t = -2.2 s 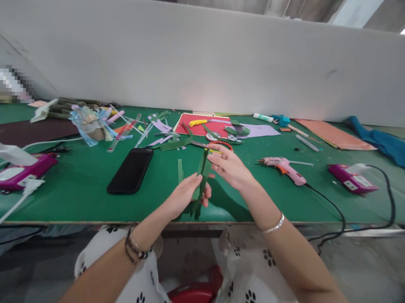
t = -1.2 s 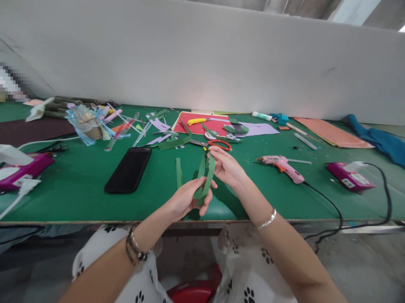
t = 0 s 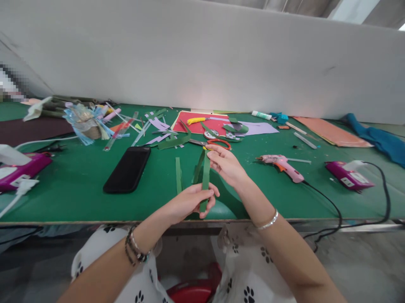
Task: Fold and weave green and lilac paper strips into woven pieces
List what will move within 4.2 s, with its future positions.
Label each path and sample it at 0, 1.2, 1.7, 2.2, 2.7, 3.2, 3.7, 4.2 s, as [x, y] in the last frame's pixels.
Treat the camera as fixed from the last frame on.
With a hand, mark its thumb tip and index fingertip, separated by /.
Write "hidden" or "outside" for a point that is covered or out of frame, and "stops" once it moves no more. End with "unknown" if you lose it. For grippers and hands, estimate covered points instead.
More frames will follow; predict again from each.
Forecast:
green paper strip: [206, 177] [204, 181] [198, 179] [201, 181] [199, 176] [198, 165] [200, 165] [205, 159]
left hand: [216, 189]/[216, 197] [205, 184]/[221, 185] [198, 166]/[207, 184] [203, 172]/[206, 182] [201, 176]/[204, 182] [194, 170]/[194, 182] [195, 172]/[195, 180] [187, 169]/[185, 178]
right hand: [206, 155]/[206, 148] [205, 158]/[208, 154] [201, 163]/[200, 152] [200, 158]/[196, 164] [201, 160]/[199, 164] [203, 158]/[204, 163] [210, 155]/[213, 159] [221, 148]/[221, 151]

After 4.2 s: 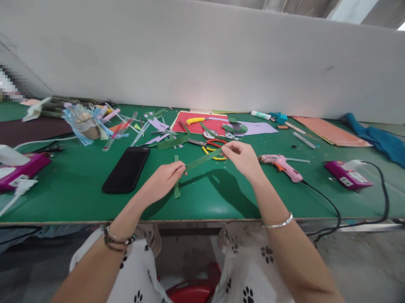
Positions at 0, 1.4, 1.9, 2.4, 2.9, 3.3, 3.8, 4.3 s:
green paper strip: [203, 159] [191, 168] [192, 167] [191, 165] [191, 161] [189, 158] [188, 153] [192, 147]
left hand: [186, 168]/[184, 178] [189, 168]/[187, 172] [189, 168]/[187, 171] [183, 162]/[182, 170] [177, 158]/[178, 168] [170, 154]/[172, 159] [166, 151]/[168, 154] [167, 150]/[169, 154]
right hand: [220, 148]/[219, 151] [194, 171]/[197, 180] [194, 171]/[199, 180] [196, 171]/[200, 177] [203, 167]/[201, 174] [205, 166]/[207, 171] [210, 154]/[211, 159] [221, 140]/[221, 150]

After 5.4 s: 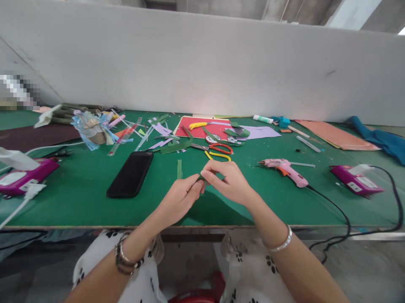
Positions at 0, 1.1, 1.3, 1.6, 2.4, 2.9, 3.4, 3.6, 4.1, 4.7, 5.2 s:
green paper strip: [202, 178] [209, 170] [212, 168] [207, 191] [186, 181] [191, 182] stops
green paper strip: [180, 170] [180, 170] [180, 170] [180, 170] [178, 163] [177, 160] [177, 163] stops
green paper strip: [208, 133] [208, 133] [208, 133] [208, 133] [208, 133] [208, 133] [181, 147] [178, 176] [191, 174] [201, 174] [203, 169]
left hand: [201, 180]/[198, 195] [199, 179]/[194, 193] [200, 181]/[193, 196] [203, 214]/[187, 230] [181, 180]/[183, 169] [174, 178]/[180, 165] [190, 169]/[200, 168] [183, 161]/[193, 160] [189, 165]/[195, 171] [193, 174]/[186, 183] [188, 174]/[183, 180]
right hand: [201, 172]/[207, 183] [226, 150]/[237, 166] [230, 148]/[236, 165] [216, 160]/[223, 172] [187, 156]/[188, 159] [211, 139]/[214, 137] [196, 153]/[196, 154] [189, 183]/[189, 180] [201, 172]/[207, 184] [213, 169]/[216, 175] [221, 165]/[224, 169]

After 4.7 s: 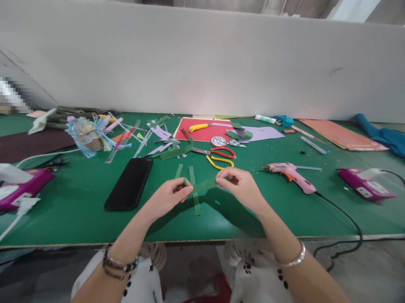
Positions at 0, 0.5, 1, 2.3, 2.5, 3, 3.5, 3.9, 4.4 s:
green paper strip: [204, 185] [206, 180] [204, 194] [203, 190] [201, 188] [200, 187] [199, 185] [199, 182] [199, 175]
left hand: [195, 186]/[188, 195] [190, 186]/[185, 192] [203, 198]/[198, 204] [200, 190]/[196, 193] [198, 187]/[196, 189] [197, 185]/[195, 188] [193, 181]/[193, 177] [188, 176]/[186, 172] [178, 172]/[178, 168]
right hand: [217, 180]/[220, 185] [225, 174]/[228, 178] [204, 199]/[202, 194] [204, 191]/[207, 201] [204, 192]/[209, 200] [206, 193]/[214, 206] [207, 194]/[213, 205] [209, 191]/[213, 201] [220, 182]/[219, 183]

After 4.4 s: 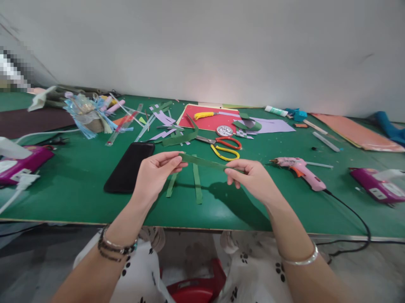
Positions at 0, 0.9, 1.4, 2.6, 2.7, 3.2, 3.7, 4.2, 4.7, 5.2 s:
green paper strip: [204, 162] [205, 155] [206, 166] [207, 158] [209, 158] [204, 161] [212, 184] [199, 174] [205, 177] [206, 177]
left hand: [181, 158]/[181, 154] [176, 152]/[174, 151] [185, 162]/[189, 162] [175, 153]/[175, 151] [176, 153]/[176, 151] [174, 153]/[173, 148] [211, 187]/[205, 198] [192, 179]/[195, 185] [200, 195]/[206, 183] [201, 197]/[207, 184]
right hand: [225, 172]/[224, 172] [237, 155]/[238, 167] [218, 173]/[217, 156] [241, 163]/[239, 173] [243, 161]/[241, 172] [239, 166]/[240, 176] [215, 183]/[218, 192] [225, 122]/[224, 123] unknown

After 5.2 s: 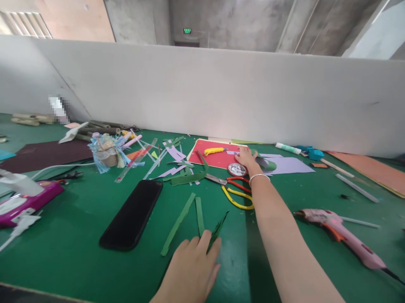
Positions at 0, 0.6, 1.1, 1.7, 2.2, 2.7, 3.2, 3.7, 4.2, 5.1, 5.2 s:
green paper strip: [201, 220] [201, 220] [201, 220] [201, 220] [201, 220] [185, 200] [176, 203] [164, 207] stops
green paper strip: [178, 223] [178, 223] [178, 223] [178, 223] [178, 223] [178, 209] [167, 212] [154, 216] stops
green paper strip: [217, 230] [217, 230] [216, 230] [216, 230] [217, 228] [198, 207] [183, 207] [167, 208] stops
lilac paper strip: [240, 150] [240, 151] [240, 153] [244, 157] [257, 154] [240, 149] [190, 208] [230, 262] [222, 253] [230, 253] [230, 253]
left hand: [211, 261]/[219, 241] [211, 262]/[219, 242] [211, 263]/[217, 241] [211, 264]/[216, 244] [209, 261]/[215, 243] [194, 232]/[197, 215] [187, 224]/[181, 199] [202, 257]/[207, 244] [207, 270]/[212, 251] [218, 266]/[211, 247] [218, 265]/[212, 245]

